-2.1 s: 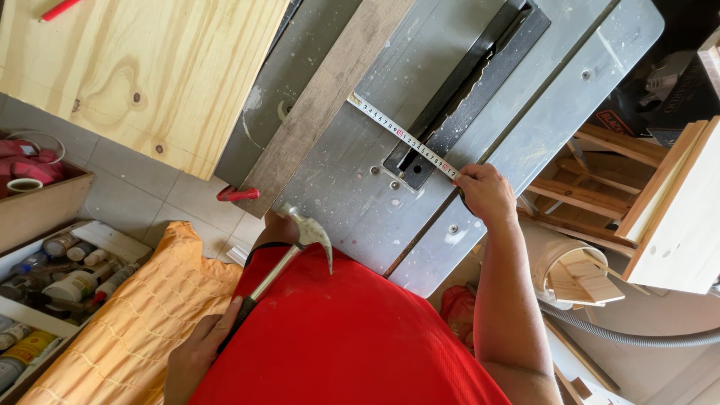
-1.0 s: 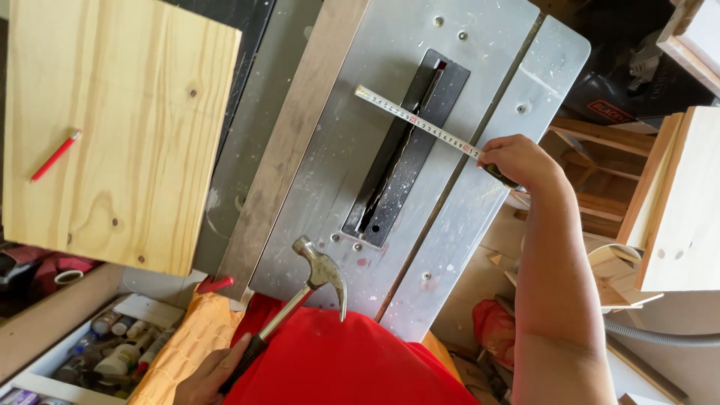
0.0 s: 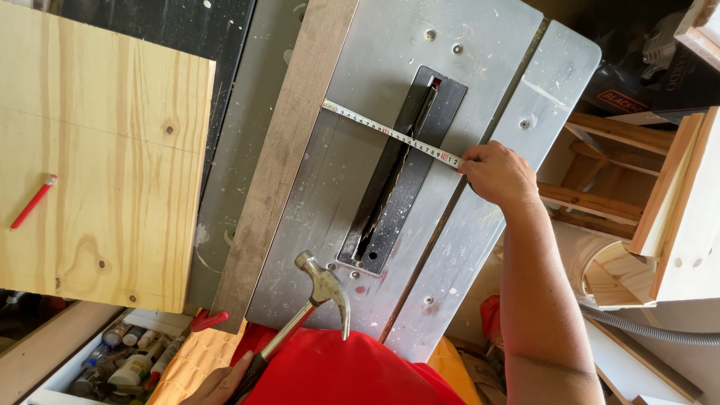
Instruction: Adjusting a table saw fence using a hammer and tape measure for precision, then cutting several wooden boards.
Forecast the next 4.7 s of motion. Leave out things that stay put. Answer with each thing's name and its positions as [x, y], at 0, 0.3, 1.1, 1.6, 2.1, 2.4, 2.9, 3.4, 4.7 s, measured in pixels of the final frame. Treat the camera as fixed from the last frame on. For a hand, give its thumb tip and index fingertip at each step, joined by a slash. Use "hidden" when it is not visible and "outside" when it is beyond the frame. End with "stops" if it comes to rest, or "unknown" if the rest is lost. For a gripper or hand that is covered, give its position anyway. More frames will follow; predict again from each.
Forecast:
claw hammer with black grip: [286, 331] [286, 331] [214, 55] [240, 11] [235, 21] [217, 34] [213, 44] [242, 29] [238, 32]
left hand: outside/[250, 353] outside/[249, 353] [209, 78]/[223, 82] outside/[241, 7] outside/[244, 13] [214, 22]/[236, 34] [210, 34]/[230, 49] [250, 12]/[249, 35] [248, 12]/[249, 32]

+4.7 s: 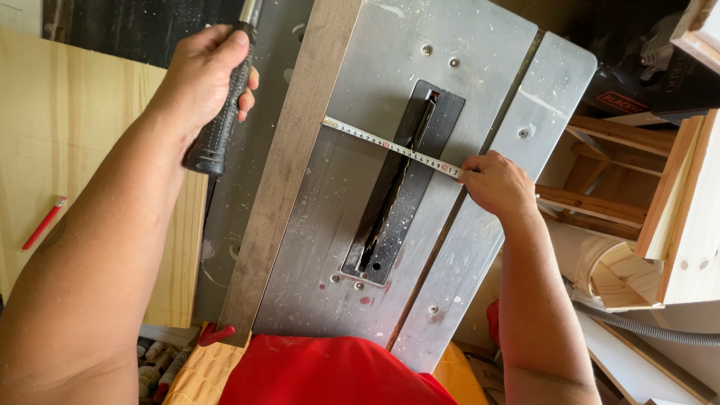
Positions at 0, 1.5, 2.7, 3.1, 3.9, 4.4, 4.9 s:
claw hammer with black grip: [238, 56] [242, 62] [231, 101] [202, 205] [181, 283] [191, 290] [194, 293]
yellow and black tape measure: [472, 181] [471, 182] [471, 181] [487, 216] [431, 274] stops
left hand: [247, 37]/[249, 56] [252, 45]/[253, 61] [230, 105]/[241, 107] [200, 231]/[211, 211] [178, 313]/[186, 292] [189, 320]/[198, 295] [191, 323]/[200, 298]
right hand: [470, 176]/[459, 182] [468, 177]/[458, 182] [465, 177]/[458, 177] [475, 206]/[475, 199] [420, 271]/[421, 269] [415, 272]/[415, 272] [415, 271]/[415, 271]

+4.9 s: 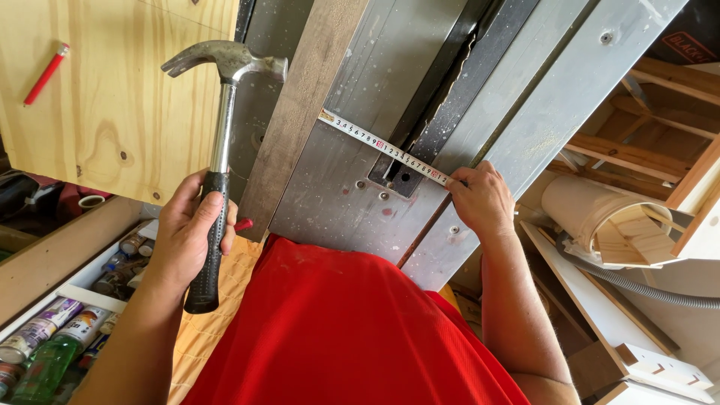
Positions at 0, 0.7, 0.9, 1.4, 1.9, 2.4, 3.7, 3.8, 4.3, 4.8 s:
claw hammer with black grip: [219, 166] [214, 177] [209, 188] [225, 263] [278, 317] [276, 297] [307, 296] [304, 297] [300, 292] [301, 290]
yellow and black tape measure: [459, 189] [459, 192] [459, 194] [464, 199] [468, 195] [466, 197] [463, 207] [462, 208] [462, 202] [463, 200]
left hand: [217, 196]/[225, 175] [214, 207]/[221, 184] [210, 219]/[215, 195] [220, 322]/[207, 280] [269, 348]/[272, 326] [273, 332]/[271, 307] [290, 331]/[290, 303] [290, 334]/[288, 303] [283, 327]/[284, 297] [285, 321]/[286, 294]
right hand: [449, 183]/[447, 185] [448, 181]/[448, 184] [447, 181]/[449, 184] [456, 186]/[447, 192] [453, 182]/[454, 179] [451, 186]/[450, 184] [455, 194]/[445, 201] [454, 194]/[445, 202] [455, 186]/[448, 192] [455, 182]/[447, 190]

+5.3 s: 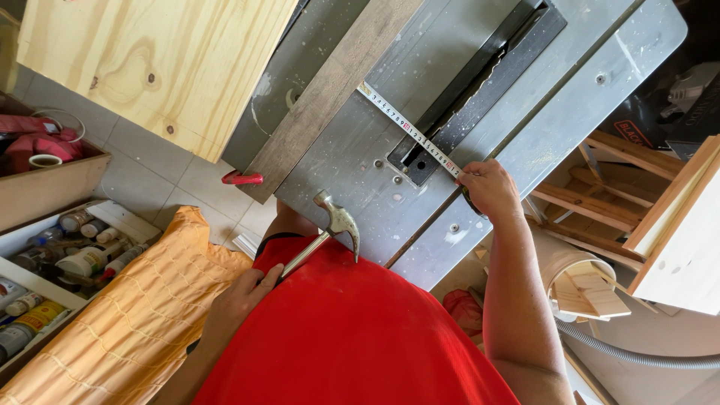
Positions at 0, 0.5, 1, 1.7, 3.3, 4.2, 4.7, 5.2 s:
claw hammer with black grip: [294, 263] [293, 257] [332, 189] [332, 224] outside outside stops
yellow and black tape measure: [471, 196] [472, 194] [472, 194] [470, 201] outside outside stops
left hand: [266, 297]/[278, 263] [272, 287]/[288, 260] [310, 230]/[318, 194] [299, 268]/[311, 237] outside [185, 104]/[202, 76] [197, 96]/[211, 65] outside
right hand: [466, 178]/[457, 186] [460, 176]/[457, 180] [459, 180]/[454, 180] [453, 191]/[451, 190] outside [279, 165]/[284, 157] [234, 124]/[242, 116] [210, 123]/[218, 116]

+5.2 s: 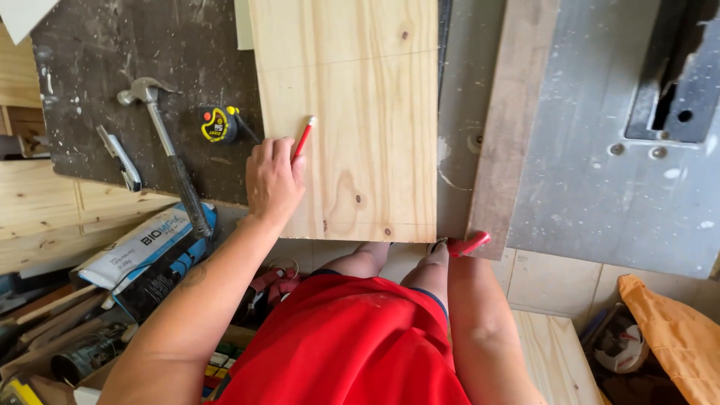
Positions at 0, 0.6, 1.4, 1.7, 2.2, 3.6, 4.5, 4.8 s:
red pencil: [303, 139] [244, 106] [257, 136] [262, 147] stops
wide pine board: [349, 107] [349, 107] [326, 126] [342, 146] [525, 268] [609, 240] [615, 222] [618, 205]
left hand: [302, 160]/[295, 143] [240, 125]/[239, 119] [249, 196]/[261, 201] [237, 226]/[248, 219] [406, 366]/[403, 324] [541, 376]/[577, 344] [539, 355]/[577, 319] [518, 341]/[554, 293]
right hand: [398, 224]/[400, 215] [393, 238]/[395, 236] [410, 257]/[375, 255] [443, 274]/[408, 256] outside/[644, 391] outside/[674, 365] outside/[681, 335] [648, 390]/[681, 319]

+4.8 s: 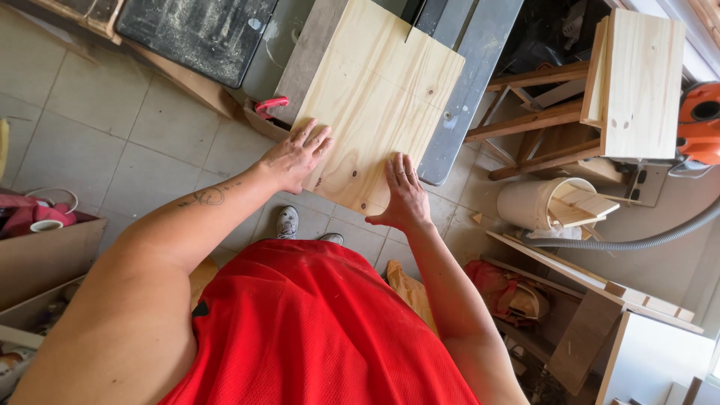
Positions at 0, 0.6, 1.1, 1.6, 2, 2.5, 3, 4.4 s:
wide pine board: [377, 104] [381, 88] [389, 72] [394, 61] [395, 56] [398, 47] [403, 30] outside
left hand: [298, 184]/[328, 142] [290, 162]/[321, 113] [301, 140]/[331, 91] [312, 124]/[344, 68] [317, 109]/[351, 51] [325, 89]/[357, 31] [334, 67]/[367, 7] outside
right hand: [367, 219]/[388, 160] [375, 200]/[396, 140] [381, 179]/[405, 119] [393, 161]/[416, 97] [399, 146]/[421, 81] [405, 128]/[429, 61] [415, 105]/[439, 38] [451, 39]/outside

